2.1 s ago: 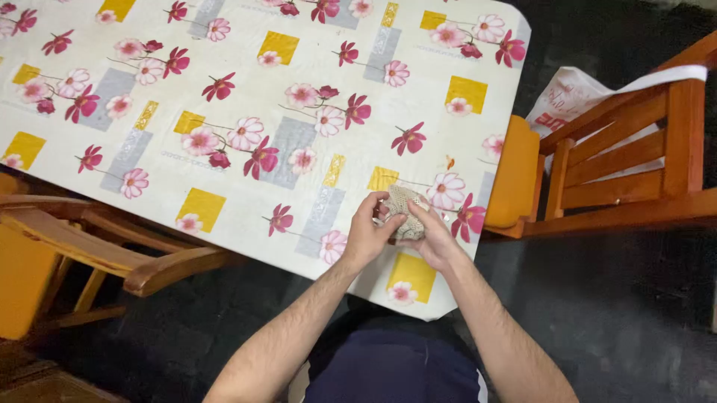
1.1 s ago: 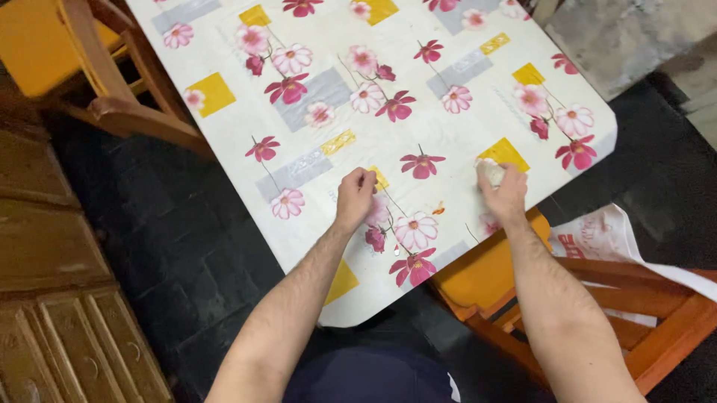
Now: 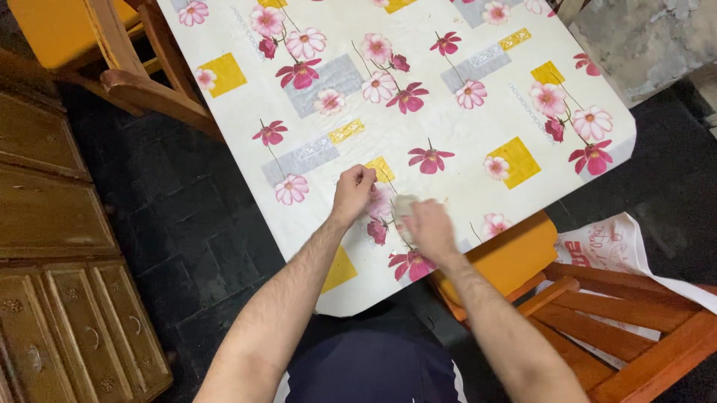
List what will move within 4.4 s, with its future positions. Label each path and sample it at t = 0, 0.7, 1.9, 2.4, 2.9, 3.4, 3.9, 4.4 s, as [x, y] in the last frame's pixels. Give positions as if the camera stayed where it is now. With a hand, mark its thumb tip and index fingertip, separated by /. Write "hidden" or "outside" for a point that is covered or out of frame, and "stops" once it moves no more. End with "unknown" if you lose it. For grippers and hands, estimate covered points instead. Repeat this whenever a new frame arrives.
crumpled beige cleaning cloth: [404, 213] [429, 193] [430, 214] [451, 202] [418, 202] [395, 222] [498, 163] [504, 158]
left hand: [373, 171]/[376, 179] [369, 174]/[372, 182] [357, 170]/[360, 179] [369, 180]/[372, 190] [369, 186]/[370, 196] [384, 175]/[384, 182] [370, 169]/[372, 179] [370, 164]/[370, 174]
right hand: [405, 221]/[411, 209] [433, 204]/[426, 191] [424, 213]/[422, 210] [446, 200]/[447, 204] [416, 202]/[414, 200] [386, 231]/[388, 223] [493, 161]/[496, 163] [501, 156]/[503, 155]

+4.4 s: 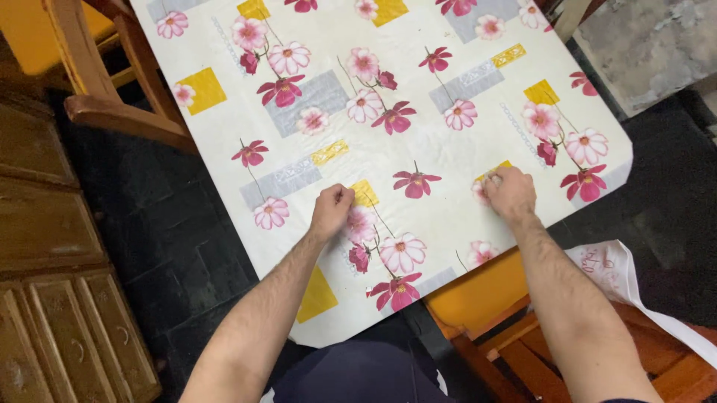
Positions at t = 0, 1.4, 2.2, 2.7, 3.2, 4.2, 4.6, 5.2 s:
crumpled beige cleaning cloth: [493, 182] [491, 176] [507, 175] [448, 174] [508, 172] [388, 220] [296, 263] [324, 279]
left hand: [351, 190]/[352, 200] [364, 197]/[365, 204] [397, 185]/[392, 188] [400, 176]/[382, 174] [386, 190]/[373, 186] [302, 212]/[305, 212] [264, 236]/[269, 234] [259, 233]/[263, 234]
right hand: [489, 180]/[492, 179] [487, 173]/[490, 172] [502, 171]/[506, 170] [440, 186]/[443, 176] [500, 173]/[511, 171] [381, 230]/[384, 219] [276, 290]/[288, 265] [319, 292]/[317, 282]

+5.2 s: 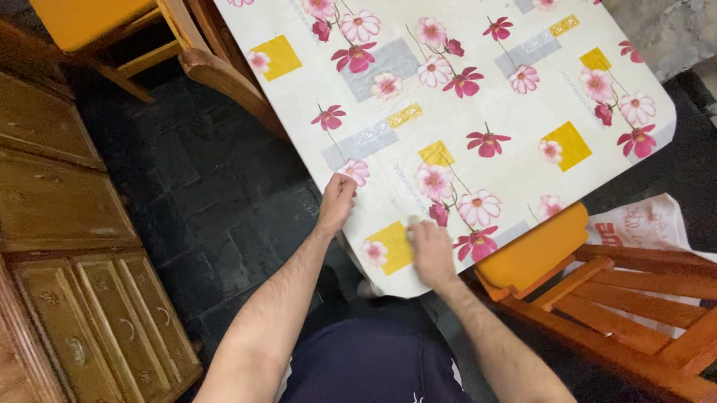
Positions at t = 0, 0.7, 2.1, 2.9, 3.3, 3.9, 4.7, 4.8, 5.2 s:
crumpled beige cleaning cloth: [416, 226] [390, 204] [430, 168] [396, 253] [474, 219] [511, 173] [497, 171] [491, 180] [458, 212]
left hand: [354, 184]/[354, 186] [354, 188]/[351, 189] [326, 193]/[322, 192] [365, 197]/[363, 196] [383, 193]/[381, 193] [403, 188]/[400, 189] [379, 194]/[377, 195] [373, 195]/[372, 196] [370, 201]/[368, 200]
right hand: [413, 238]/[409, 230] [396, 216]/[387, 215] [426, 174]/[433, 166] [378, 284]/[381, 271] [466, 228]/[468, 226] [503, 176]/[508, 173] [491, 174]/[496, 171] [484, 183]/[489, 183] [452, 219]/[458, 210]

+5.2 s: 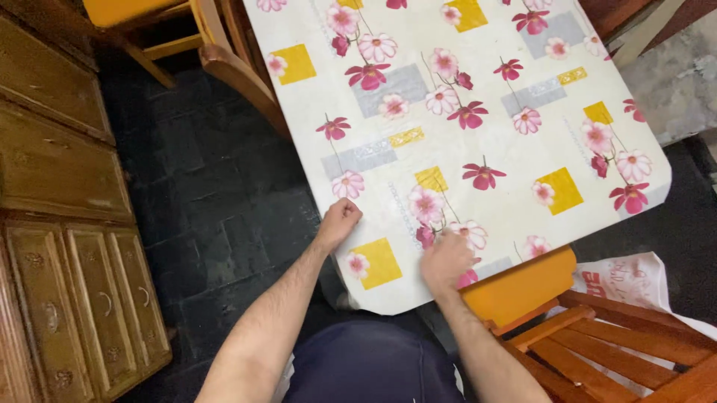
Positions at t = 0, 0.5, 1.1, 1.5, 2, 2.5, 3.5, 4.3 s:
crumpled beige cleaning cloth: [444, 238] [354, 228] [334, 163] [322, 187] [324, 169] [321, 156] [318, 167] [425, 233]
left hand: [359, 213]/[358, 213] [335, 216]/[333, 214] [332, 223]/[324, 219] [325, 210]/[313, 203] [322, 209]/[307, 201] [321, 210]/[311, 199] [315, 209]/[308, 201] [319, 213]/[311, 206]
right hand: [437, 244]/[444, 236] [344, 244]/[349, 223] [328, 174]/[335, 163] [317, 200]/[318, 189] [317, 178]/[322, 169] [313, 163]/[319, 156] [311, 173]/[316, 164] [418, 233]/[429, 233]

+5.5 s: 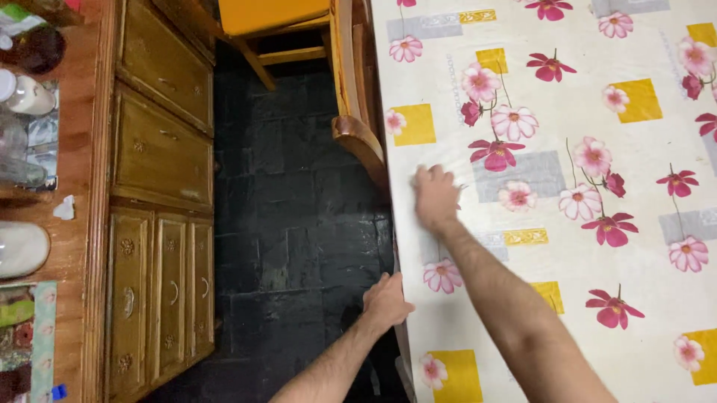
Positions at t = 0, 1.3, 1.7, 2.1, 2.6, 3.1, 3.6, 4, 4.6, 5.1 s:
crumpled beige cleaning cloth: [423, 179] [456, 159] [423, 195] [479, 211] [442, 174] [474, 205] [442, 157] [419, 208] [453, 155] [434, 214]
left hand: [413, 310]/[400, 285] [422, 189]/[445, 137] [397, 221]/[438, 169] [437, 187]/[436, 159] [438, 171]/[438, 144] [442, 166]/[438, 150] [435, 150]/[429, 137] [456, 181]/[450, 166] [437, 160]/[439, 140] [444, 165]/[442, 154]
right hand: [416, 187]/[420, 173] [417, 163]/[439, 145] [405, 200]/[415, 190] [462, 218]/[471, 211] [415, 174]/[423, 167] [464, 216]/[465, 204] [429, 163]/[435, 158] [409, 205]/[412, 200] [431, 158]/[436, 157] [417, 216]/[428, 212]

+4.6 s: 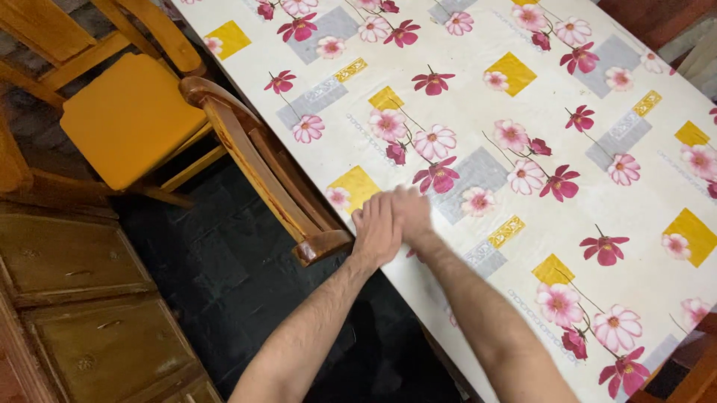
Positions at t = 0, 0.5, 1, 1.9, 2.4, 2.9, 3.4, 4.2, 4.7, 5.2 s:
crumpled beige cleaning cloth: [406, 195] [423, 258] [396, 204] [515, 364] [610, 364] [626, 353] [682, 352] outside outside outside
left hand: [402, 219]/[392, 198] [410, 218]/[400, 207] [396, 227]/[382, 213] [523, 318]/[510, 298] outside/[604, 373] outside/[645, 362] [666, 370]/[671, 328] outside/[711, 266] outside outside
right hand: [388, 208]/[391, 204] [410, 269]/[417, 258] [375, 218]/[384, 211] [493, 375]/[501, 359] [589, 389]/[595, 362] [611, 378]/[624, 352] [683, 379]/[697, 350] outside outside outside

